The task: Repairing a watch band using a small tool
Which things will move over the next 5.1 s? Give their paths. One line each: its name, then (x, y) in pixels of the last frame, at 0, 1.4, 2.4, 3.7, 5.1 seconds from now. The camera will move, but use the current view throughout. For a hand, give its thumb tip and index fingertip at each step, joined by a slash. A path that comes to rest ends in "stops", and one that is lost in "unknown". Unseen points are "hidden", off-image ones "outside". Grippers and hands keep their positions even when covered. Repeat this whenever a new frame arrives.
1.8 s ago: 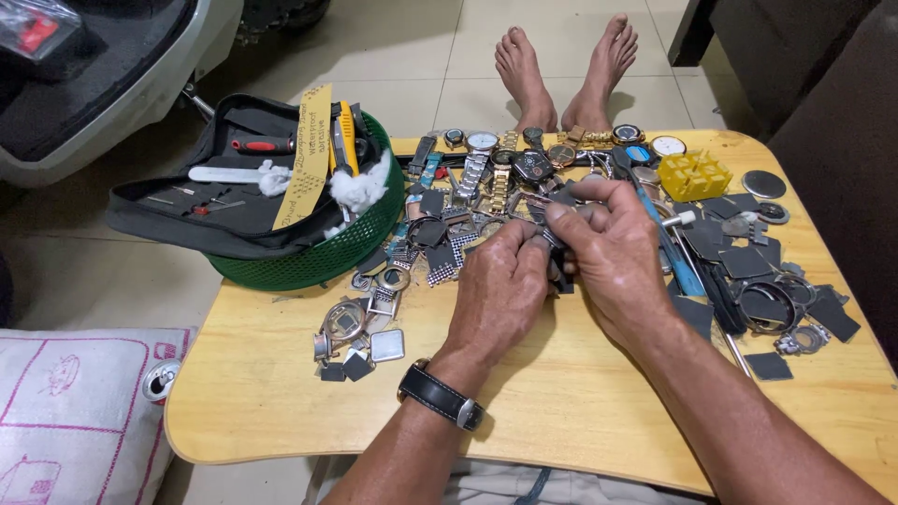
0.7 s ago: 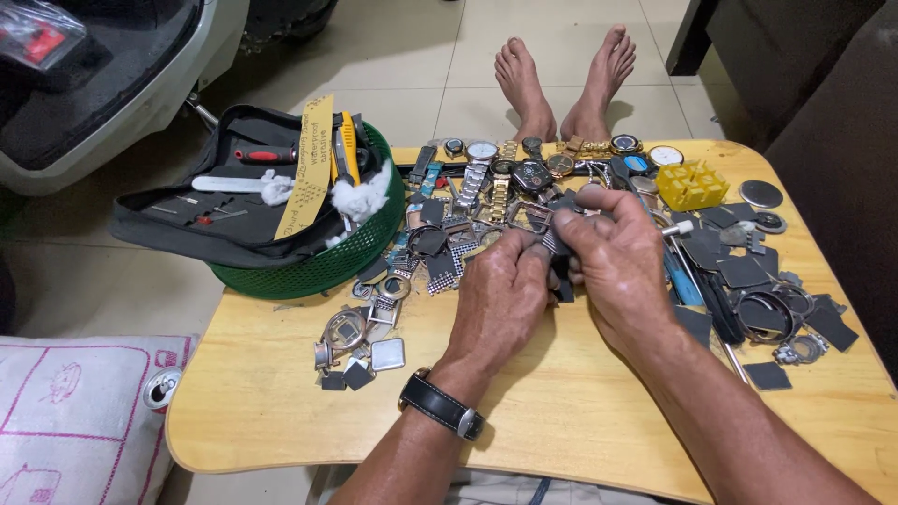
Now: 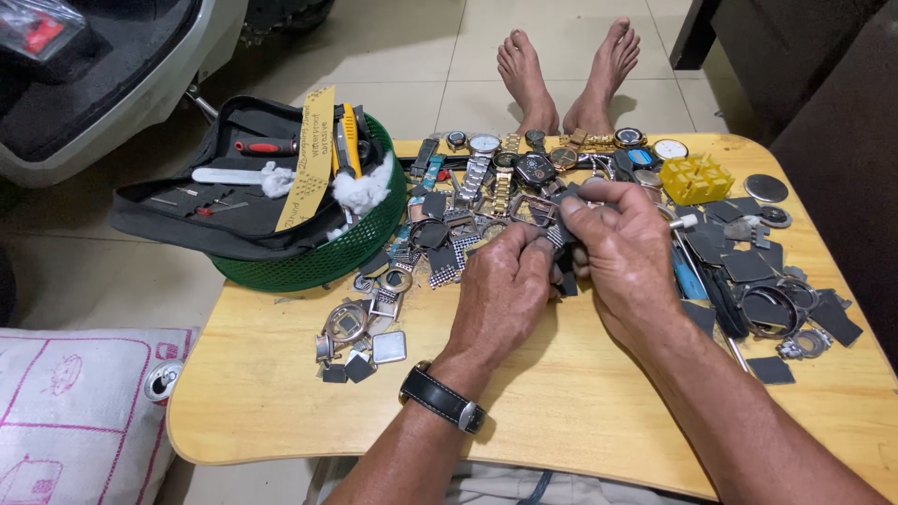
right hand: (569, 203)/(587, 188) (563, 208)/(583, 193) (565, 203)/(583, 191) (539, 219)/(566, 188) (540, 217)/(564, 196)

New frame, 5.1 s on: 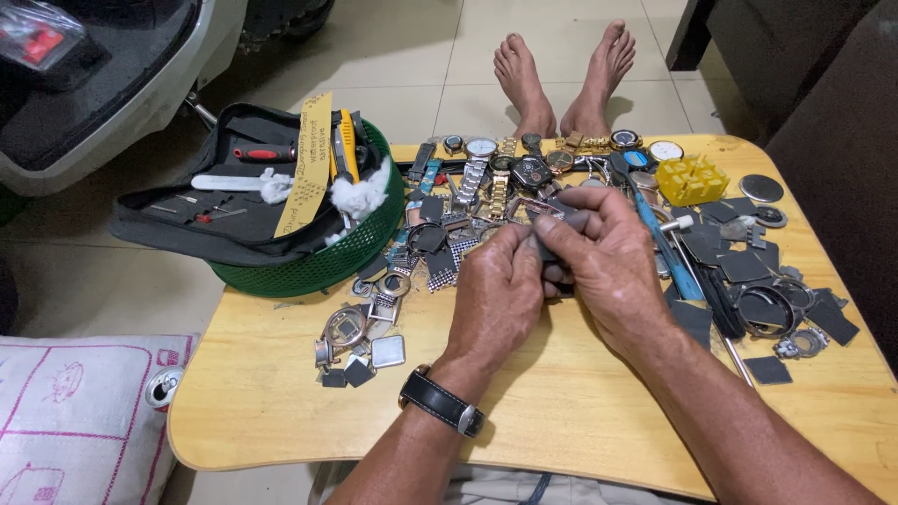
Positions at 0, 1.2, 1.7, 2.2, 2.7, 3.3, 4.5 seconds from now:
right hand: (539, 220)/(563, 199) (558, 215)/(582, 197) (548, 224)/(579, 192) (572, 210)/(587, 197) (560, 214)/(582, 199) (571, 210)/(589, 197) (565, 206)/(582, 202)

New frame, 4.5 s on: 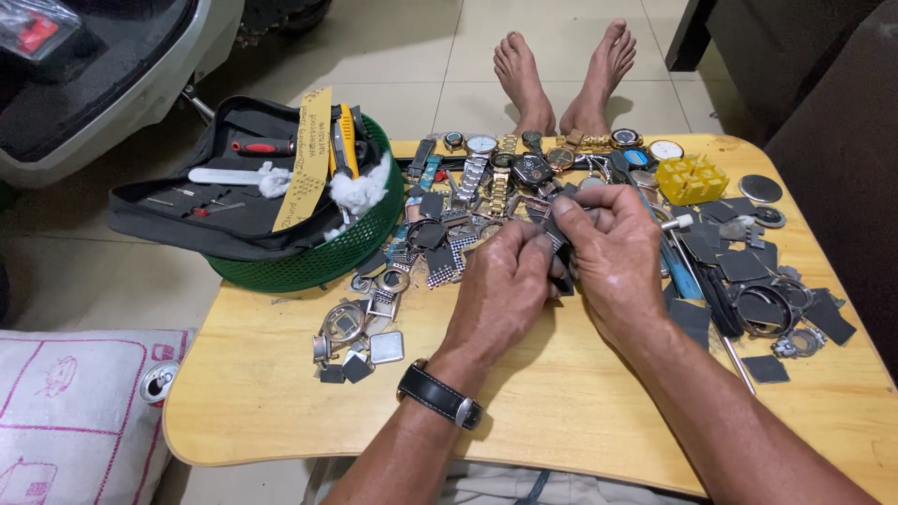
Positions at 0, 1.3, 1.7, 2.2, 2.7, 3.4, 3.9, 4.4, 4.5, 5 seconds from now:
silver metal watch band: (553, 240) (546, 237) (553, 238) (553, 236) (551, 235) (553, 232) (544, 236) (541, 225) (544, 231) (543, 232)
right hand: (563, 200)/(580, 196) (551, 214)/(570, 191) (560, 204)/(576, 189) (560, 206)/(577, 190) (556, 209)/(575, 191) (564, 207)/(582, 187) (547, 214)/(569, 186) stops

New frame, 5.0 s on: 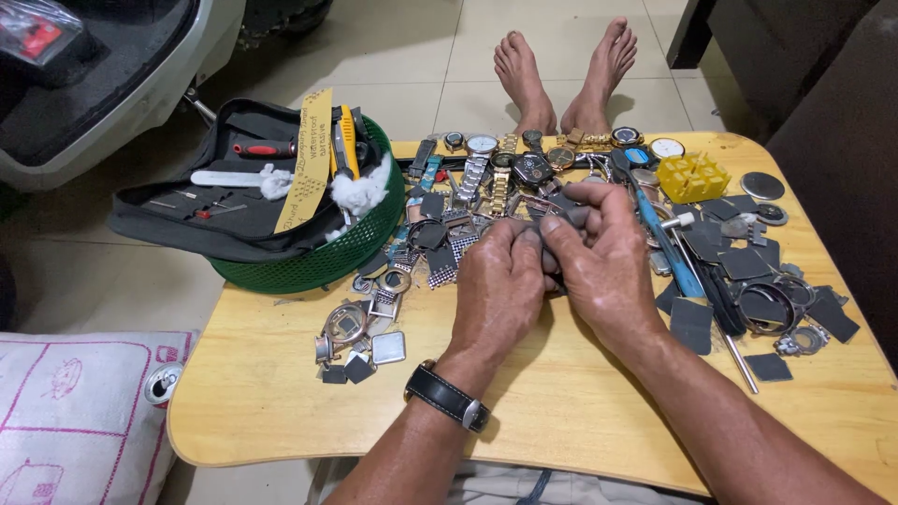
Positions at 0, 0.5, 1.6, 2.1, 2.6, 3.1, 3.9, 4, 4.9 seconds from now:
left hand: (526, 238)/(548, 243) (541, 247)/(556, 253) (536, 244)/(551, 252) (540, 245)/(554, 255) (540, 252)/(559, 252) (546, 254)/(562, 251) (533, 233)/(554, 238) stops
right hand: (551, 219)/(568, 190) (560, 211)/(583, 186) (545, 223)/(577, 189) (555, 209)/(579, 187) (557, 213)/(581, 190) (571, 205)/(594, 183) (557, 211)/(582, 184) (546, 217)/(577, 182) (552, 211)/(574, 183)

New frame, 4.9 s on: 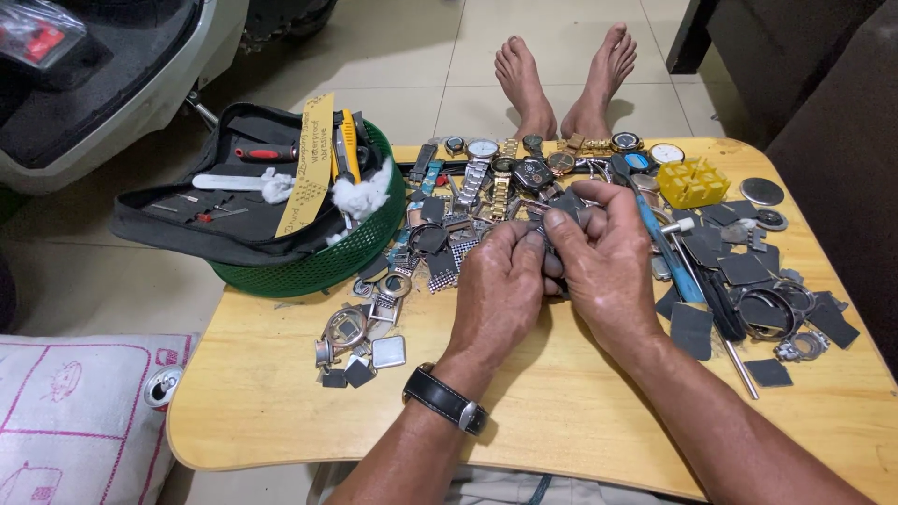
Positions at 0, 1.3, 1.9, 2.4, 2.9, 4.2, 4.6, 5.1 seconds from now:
silver metal watch band: (543, 234) (545, 239) (546, 237) (551, 243) (551, 240) (557, 244) (548, 242) (557, 246)
left hand: (529, 238)/(550, 242) (533, 245)/(553, 251) (530, 245)/(553, 246) (537, 249)/(553, 253) (534, 245)/(553, 249) (537, 247)/(555, 249) (538, 246)/(554, 253) (546, 254)/(562, 262)
right hand: (552, 216)/(574, 188) (552, 223)/(574, 193) (554, 224)/(581, 194) (563, 216)/(583, 193) (548, 223)/(564, 203) (569, 215)/(587, 193) (549, 219)/(576, 192) (562, 215)/(583, 197)

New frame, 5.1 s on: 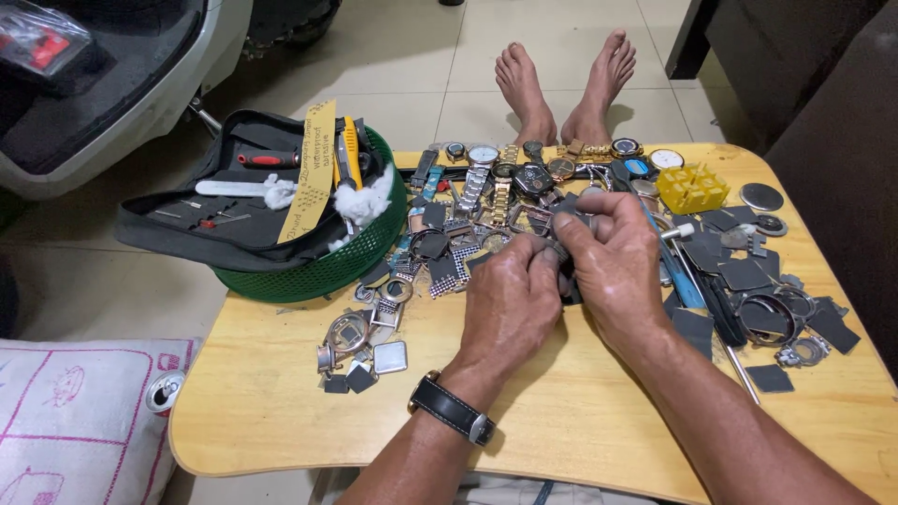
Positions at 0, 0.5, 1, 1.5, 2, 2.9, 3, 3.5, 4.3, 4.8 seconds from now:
right hand: (562, 218)/(583, 200) (549, 226)/(561, 216) (560, 218)/(577, 207) (557, 225)/(580, 199) (560, 216)/(587, 198) (572, 210)/(594, 196) (562, 217)/(589, 199) (567, 213)/(591, 199) (557, 219)/(566, 209) (567, 213)/(585, 201)

